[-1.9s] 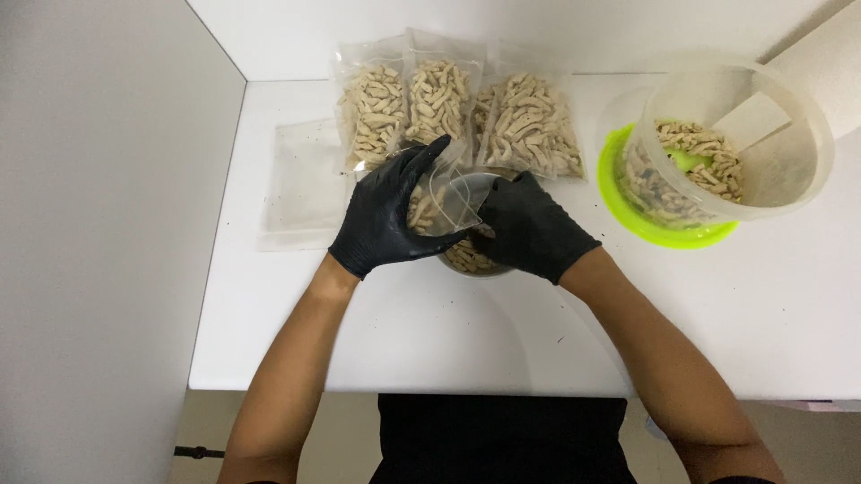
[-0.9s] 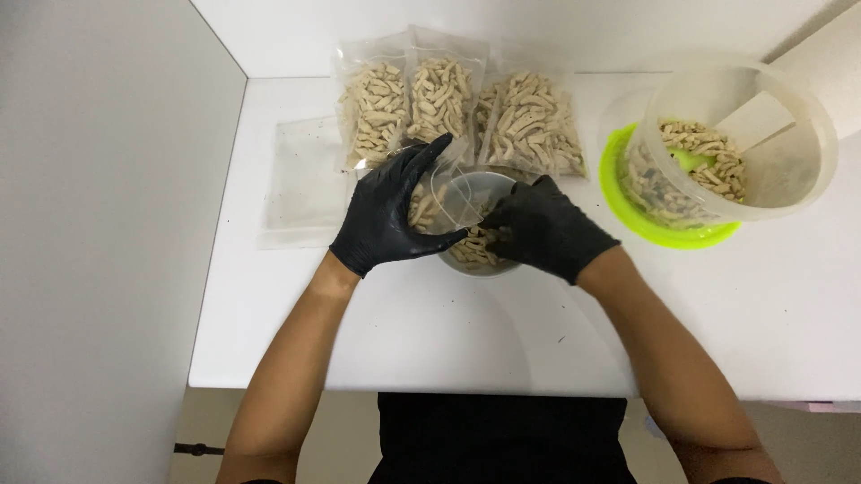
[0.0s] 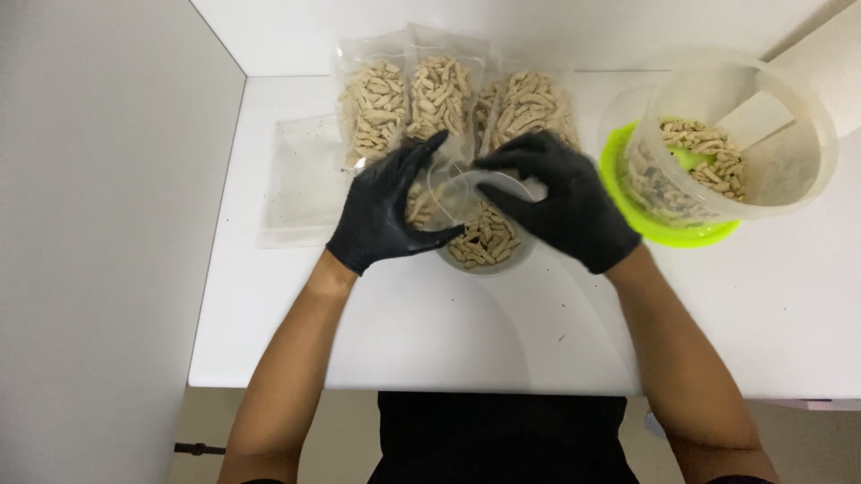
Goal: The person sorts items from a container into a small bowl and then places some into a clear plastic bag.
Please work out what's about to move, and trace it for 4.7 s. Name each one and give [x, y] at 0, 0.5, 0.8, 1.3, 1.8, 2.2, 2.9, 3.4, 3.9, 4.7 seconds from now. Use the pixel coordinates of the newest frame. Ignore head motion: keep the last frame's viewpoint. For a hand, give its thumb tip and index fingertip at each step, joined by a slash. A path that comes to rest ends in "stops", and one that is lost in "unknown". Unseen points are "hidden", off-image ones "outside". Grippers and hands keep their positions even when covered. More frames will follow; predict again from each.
right hand: [476, 190]/[479, 168] [474, 243]/[496, 215] [483, 215]/[493, 206] [501, 167]/[499, 152] [484, 243]/[493, 224] [508, 177]/[513, 156] [483, 217]/[492, 207] [481, 214]/[502, 205] [466, 178]/[470, 161] [443, 225]/[460, 196]

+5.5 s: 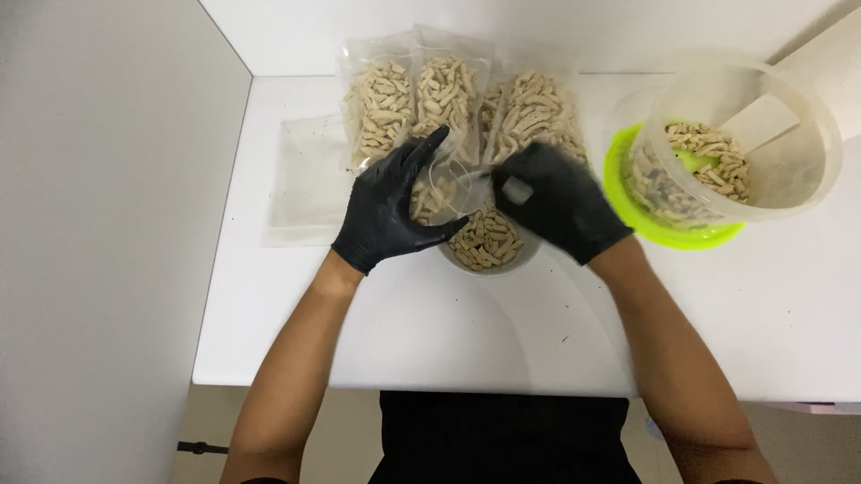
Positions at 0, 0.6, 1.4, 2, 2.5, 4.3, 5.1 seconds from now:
clear plastic zip bag of beige snack sticks: [436, 192] [434, 194] [437, 193] [436, 194] [435, 195] [372, 155] [425, 183]
left hand: [462, 230]/[443, 131] [460, 231]/[441, 131] [448, 219]/[448, 134] [466, 233]/[445, 135] [469, 231]/[447, 135] [347, 195]/[363, 151] [459, 213]/[429, 123]
right hand: [488, 190]/[494, 177] [470, 219]/[473, 195] [452, 233]/[469, 189] [498, 167]/[505, 143] [502, 172]/[501, 157] [495, 159]/[497, 142] [482, 230]/[485, 202]

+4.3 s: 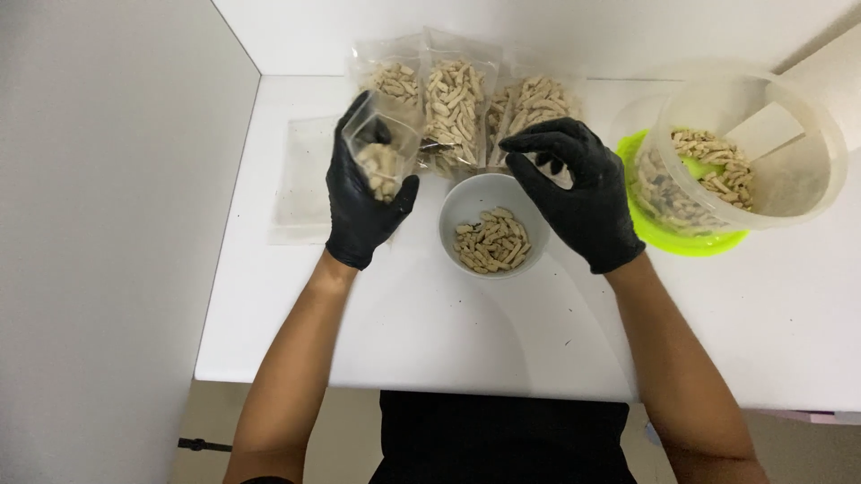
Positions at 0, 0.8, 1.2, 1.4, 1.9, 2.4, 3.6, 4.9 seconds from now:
clear plastic zip bag of beige snack sticks: [381, 155] [432, 184] [437, 194] stops
left hand: [354, 194]/[373, 151] [465, 214]/[438, 125] [473, 229]/[447, 134] [474, 234]/[450, 135] [468, 244]/[444, 135] [461, 247]/[444, 141] [466, 251]/[445, 132] [470, 235]/[449, 132]
right hand: [502, 161]/[505, 144] [486, 232]/[489, 205] [493, 175]/[511, 151] [472, 184]/[481, 167] [487, 223]/[490, 205] [503, 209]/[508, 197] [472, 232]/[483, 198] [455, 220]/[474, 199]

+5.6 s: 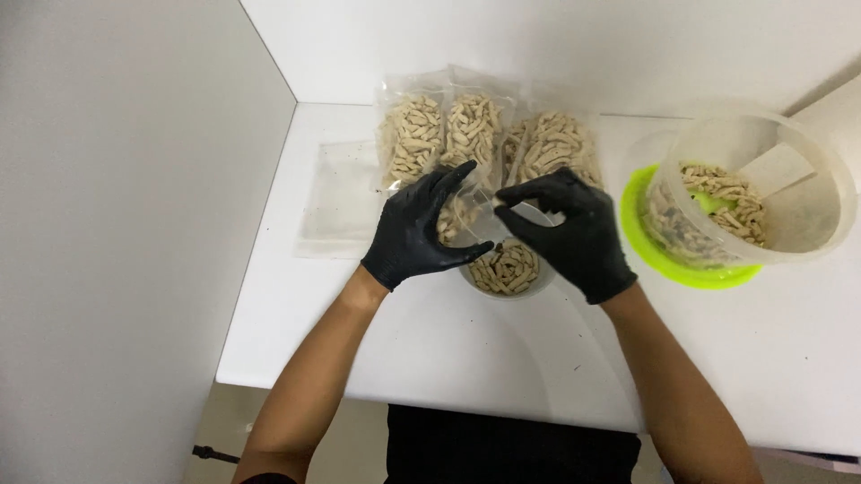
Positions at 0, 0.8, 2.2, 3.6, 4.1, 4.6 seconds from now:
left hand: [490, 252]/[474, 162] [489, 244]/[472, 156] [485, 252]/[471, 161] [480, 239]/[460, 152] [482, 245]/[462, 153] [486, 239]/[468, 157]
right hand: [498, 211]/[504, 190] [503, 245]/[510, 223] [493, 260]/[503, 231] [508, 264]/[515, 236] [521, 234]/[520, 224] [525, 191]/[523, 175]

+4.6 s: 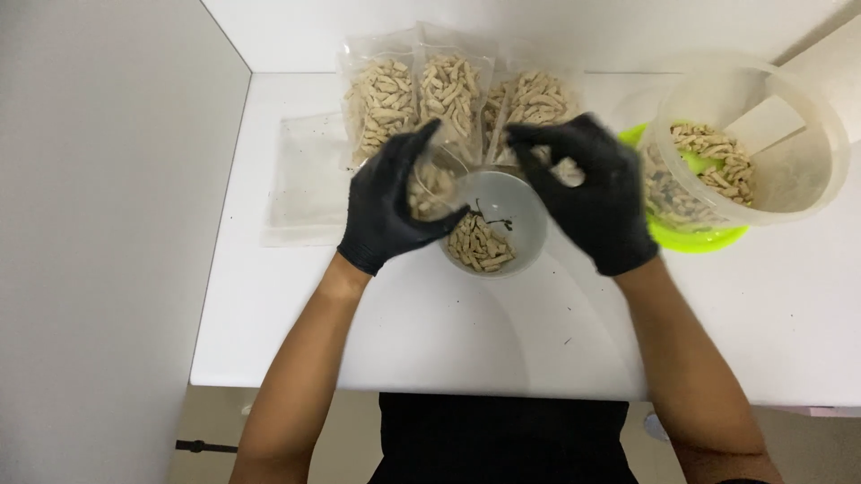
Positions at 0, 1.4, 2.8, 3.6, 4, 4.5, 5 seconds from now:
clear plastic zip bag of beige snack sticks: [435, 184] [422, 174] [420, 174] [423, 176] [424, 178] [426, 183] [436, 195]
left hand: [467, 214]/[441, 124] [461, 197]/[418, 113] [461, 196]/[416, 111] [459, 201]/[423, 113] [460, 199]/[426, 116] [462, 209]/[429, 120] [473, 234]/[449, 131]
right hand: [507, 159]/[503, 141] [500, 187]/[503, 172] [478, 234]/[479, 212] [472, 231]/[481, 207] [479, 245]/[496, 215] [478, 233]/[483, 211] [498, 191]/[501, 170]

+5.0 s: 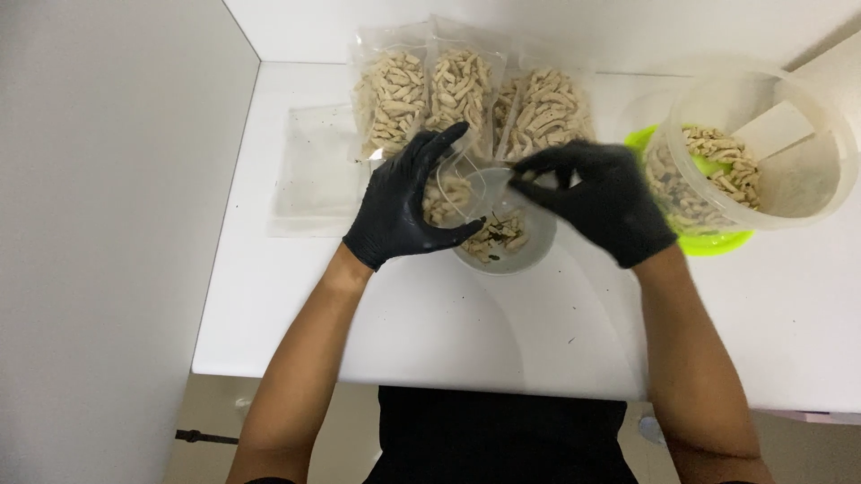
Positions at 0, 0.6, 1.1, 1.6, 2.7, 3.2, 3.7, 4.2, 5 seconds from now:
clear plastic zip bag of beige snack sticks: [448, 191] [450, 196] [436, 172] [446, 196] [420, 172] [438, 176] [448, 186] stops
left hand: [483, 231]/[465, 128] [484, 234]/[468, 136] [450, 249]/[432, 120] [448, 251]/[444, 186] [465, 198]/[420, 103] [479, 218]/[433, 104] [486, 223]/[456, 113] [478, 222]/[459, 126] [484, 227]/[460, 127]
right hand: [509, 189]/[513, 169] [475, 181]/[466, 174] [466, 204]/[470, 198] [477, 214]/[498, 210] [487, 241]/[479, 214] [471, 235]/[480, 211] [515, 166]/[521, 143] [491, 160]/[489, 143] [480, 231]/[501, 199]

